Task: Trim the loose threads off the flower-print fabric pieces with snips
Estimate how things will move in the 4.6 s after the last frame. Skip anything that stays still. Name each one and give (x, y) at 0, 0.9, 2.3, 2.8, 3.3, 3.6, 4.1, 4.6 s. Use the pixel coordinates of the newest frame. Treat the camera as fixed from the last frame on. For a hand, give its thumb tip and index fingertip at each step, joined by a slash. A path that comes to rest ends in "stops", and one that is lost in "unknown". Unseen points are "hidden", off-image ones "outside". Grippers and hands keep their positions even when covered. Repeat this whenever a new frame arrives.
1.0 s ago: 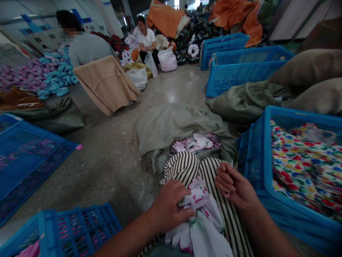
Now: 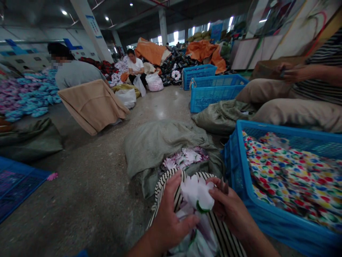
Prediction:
small metal thread snips: (223, 187) (233, 192) (222, 210) (224, 211) (222, 214) (225, 211) (221, 205) (228, 191)
white flower-print fabric piece: (197, 193) (203, 199) (208, 217) (210, 218) (210, 218) (209, 219) (209, 216) (203, 196)
left hand: (195, 213)/(185, 181) (195, 194)/(199, 196) (200, 208)/(204, 214) (203, 210)/(205, 216) (204, 206)/(204, 210) (204, 208)/(207, 205) (205, 209)/(207, 203) (197, 179)/(195, 182)
right hand: (208, 187)/(208, 184) (214, 190)/(212, 183) (225, 218)/(209, 204) (225, 212)/(219, 210) (222, 216)/(212, 217) (226, 216)/(216, 206) (218, 207)/(210, 206) (229, 189)/(217, 186)

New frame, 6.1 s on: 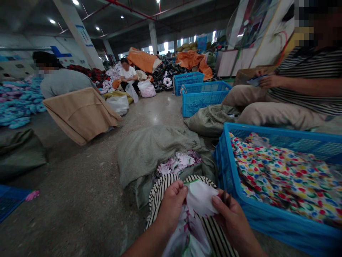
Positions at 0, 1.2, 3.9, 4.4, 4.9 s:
small metal thread snips: (225, 197) (219, 189) hidden hidden hidden
white flower-print fabric piece: (201, 198) (203, 205) hidden hidden hidden
left hand: (190, 186)/(188, 191) (195, 205)/(197, 199) unknown
right hand: (210, 196)/(210, 193) (206, 185)/(209, 194) (196, 176)/(198, 187) (194, 178)/(196, 186) unknown

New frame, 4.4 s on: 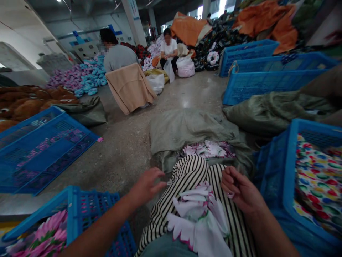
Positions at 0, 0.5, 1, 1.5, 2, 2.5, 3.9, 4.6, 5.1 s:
small metal thread snips: hidden hidden hidden (245, 188) (246, 189) (235, 196) (236, 194) (239, 197) (241, 197)
white flower-print fabric piece: hidden (207, 194) (218, 192) (218, 196) (216, 197) (214, 201) (223, 207) (225, 211) (227, 212)
left hand: (162, 183)/(161, 177) (204, 179)/(198, 185) (210, 183)/(208, 183) (212, 177)/(214, 175) (218, 178)/(213, 180) (218, 183)/(213, 188) (224, 188)/(229, 194) (228, 193)/(235, 197) (231, 196)/(236, 201)

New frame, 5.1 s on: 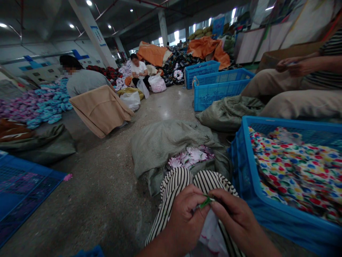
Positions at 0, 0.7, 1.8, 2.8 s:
small metal thread snips: (219, 202) (221, 203) (220, 189) (222, 195)
white flower-print fabric piece: (211, 225) (211, 226) (209, 203) (211, 215)
left hand: (210, 206)/(216, 209) (211, 204)/(215, 209) (210, 204)/(207, 190) (208, 196)/(205, 200)
right hand: (210, 203)/(205, 204) (211, 203)/(210, 209) (215, 192)/(214, 197) (218, 193)/(219, 210)

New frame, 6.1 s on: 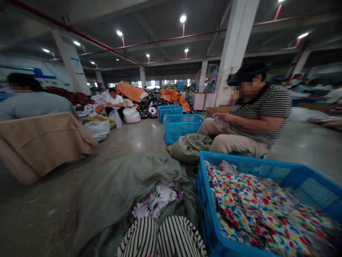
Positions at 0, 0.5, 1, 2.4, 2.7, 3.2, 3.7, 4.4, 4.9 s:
small metal thread snips: hidden hidden hidden (193, 233) (193, 231) (182, 235) (185, 234) (190, 233) (193, 237)

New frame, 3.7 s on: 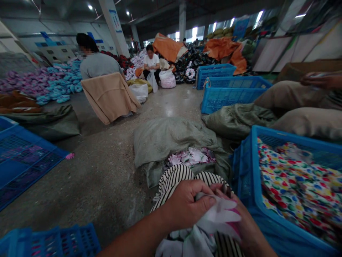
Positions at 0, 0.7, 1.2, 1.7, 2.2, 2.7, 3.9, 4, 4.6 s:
small metal thread snips: (232, 191) (240, 193) (245, 197) (246, 199) (239, 194) (227, 198) (223, 199) stops
white flower-print fabric piece: (219, 216) (216, 220) (213, 206) (209, 209) (207, 207) (208, 208) (210, 210) stops
left hand: (215, 200)/(216, 204) (213, 197)/(216, 204) (209, 199)/(210, 199) (207, 195)/(204, 198) (205, 194)/(204, 196) (208, 196)/(206, 200) (207, 194)/(208, 201) (207, 195)/(209, 201) (209, 198)/(210, 202)

